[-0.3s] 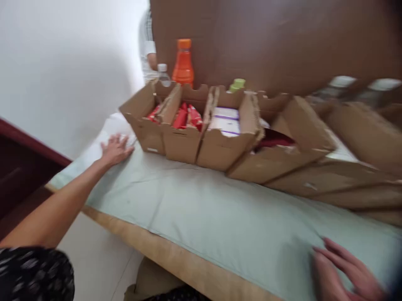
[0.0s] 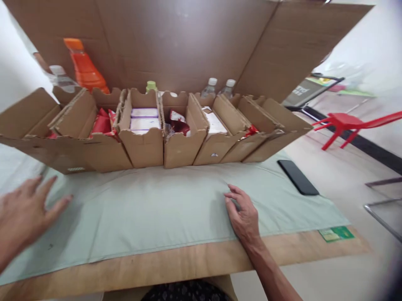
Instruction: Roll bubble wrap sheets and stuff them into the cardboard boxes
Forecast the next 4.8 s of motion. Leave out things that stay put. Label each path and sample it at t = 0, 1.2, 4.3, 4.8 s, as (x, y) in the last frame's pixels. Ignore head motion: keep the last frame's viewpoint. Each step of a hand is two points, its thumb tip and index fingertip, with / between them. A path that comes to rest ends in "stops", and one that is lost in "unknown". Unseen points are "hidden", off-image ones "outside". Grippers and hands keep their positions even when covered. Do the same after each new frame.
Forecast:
cardboard box with white carton: (278, 131) (305, 164) (222, 166) (222, 166)
left hand: (71, 199)/(61, 172) (115, 237)/(120, 217) (134, 206)/(135, 190) outside
right hand: (227, 197)/(223, 195) (303, 172)/(305, 180) unknown

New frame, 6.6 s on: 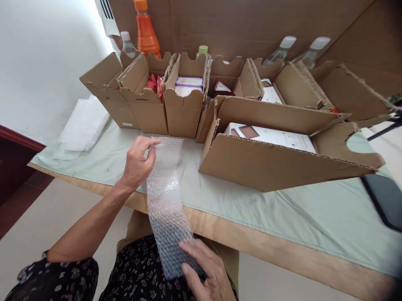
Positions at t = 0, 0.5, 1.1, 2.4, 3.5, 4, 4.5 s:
long bubble wrap sheet: (168, 205) (164, 201) (162, 175) (171, 177) (158, 187) (184, 217) (204, 179)
left hand: (152, 148)/(160, 144) (166, 201)/(174, 190) (153, 188)/(151, 167) (159, 185)/(163, 175) (158, 196)/(153, 175) (180, 225)/(179, 180) (178, 207)/(180, 182)
right hand: (186, 264)/(180, 243) (169, 273)/(161, 248) (175, 219)/(173, 198) (181, 199)/(179, 188) (174, 194)/(167, 187) (184, 223)/(181, 203) unknown

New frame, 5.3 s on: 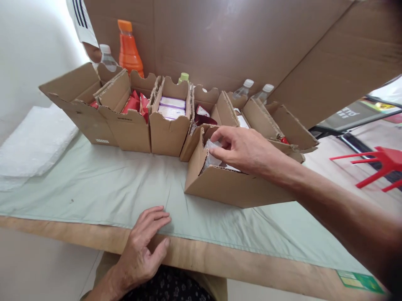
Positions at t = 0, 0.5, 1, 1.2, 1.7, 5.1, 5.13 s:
cardboard box with white carton: (242, 176) (242, 176) (242, 176) (242, 176) (272, 220) (370, 233) (368, 225)
long bubble wrap sheet: (212, 154) (204, 166) (205, 158) (205, 158) (205, 206) (371, 251) (368, 236)
left hand: (162, 235)/(173, 220) (162, 232)/(173, 220) (163, 229)/(167, 209) (187, 211)/(174, 176) (211, 251)/(197, 211) (292, 244)/(294, 211) (293, 238)/(294, 206)
right hand: (213, 148)/(210, 145) (212, 158)/(223, 167) unknown

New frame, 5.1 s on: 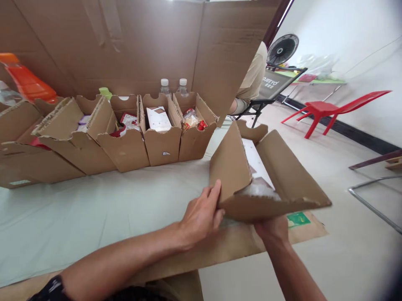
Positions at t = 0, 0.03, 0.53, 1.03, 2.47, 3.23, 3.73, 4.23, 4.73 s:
cardboard box with white carton: (258, 177) (257, 171) (235, 136) (226, 127) (218, 121) stops
cardboard box with red snack bag: (195, 127) (195, 127) (195, 127) (195, 127) (221, 211) (140, 161) stops
long bubble wrap sheet: (259, 191) (257, 180) (234, 137) hidden hidden hidden hidden hidden hidden
short bubble wrap sheet: hidden hidden hidden hidden hidden outside outside outside (52, 236)
left hand: (219, 211)/(219, 180) (221, 204)/(220, 175) (199, 204)/(205, 181) (188, 230)/(197, 215) (158, 227)/(149, 193) (80, 220)/(76, 195) outside (47, 237)/(60, 225) (73, 242)/(80, 229)
right hand: (260, 189)/(253, 187) (263, 181)/(254, 181) (251, 140)/(240, 139) (238, 136)/(239, 137) (231, 251)/(234, 236) unknown

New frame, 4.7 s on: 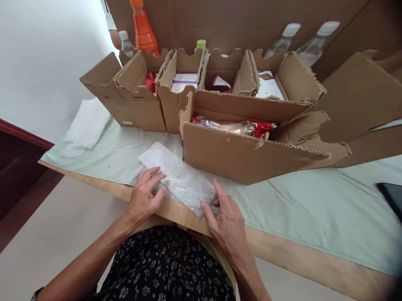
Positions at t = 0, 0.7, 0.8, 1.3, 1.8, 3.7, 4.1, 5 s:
cardboard box with red snack bag: (248, 140) (248, 140) (248, 140) (248, 140) (248, 140) (246, 150) (242, 156) (243, 160)
short bubble wrap sheet: (178, 177) (147, 179) (144, 173) (145, 171) (149, 172) hidden (228, 91) hidden
left hand: (163, 183)/(166, 175) (153, 226)/(160, 198) (151, 207)/(156, 191) (149, 195)/(149, 179) (149, 184)/(151, 176) (181, 156)/(197, 151) (181, 159)/(195, 155) (183, 163)/(195, 158)
right hand: (206, 200)/(211, 180) (165, 225)/(166, 204) (166, 216)/(170, 193) (170, 199)/(161, 194) (167, 193)/(162, 188) unknown

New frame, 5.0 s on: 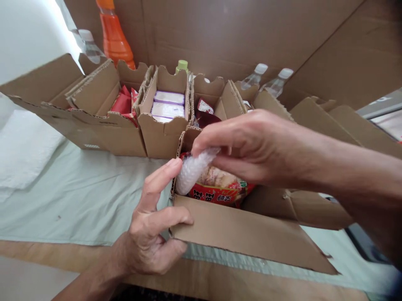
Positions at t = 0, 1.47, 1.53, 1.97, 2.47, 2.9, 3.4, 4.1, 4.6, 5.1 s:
cardboard box with red snack bag: (242, 209) (237, 185) (237, 185) (227, 183) (158, 199) (303, 281) outside (340, 220) (337, 210) (326, 194)
short bubble wrap sheet: hidden (264, 200) (264, 200) (267, 195) (217, 214) outside hidden hidden hidden hidden
left hand: (172, 220)/(190, 222) (172, 209)/(157, 174) (168, 209)/(152, 173) (191, 204)/(185, 181) (107, 264)/(98, 220) (229, 261)/(226, 219) (252, 242)/(247, 205) (233, 235)/(239, 212) (243, 223)/(258, 204) (252, 149)/(249, 146)

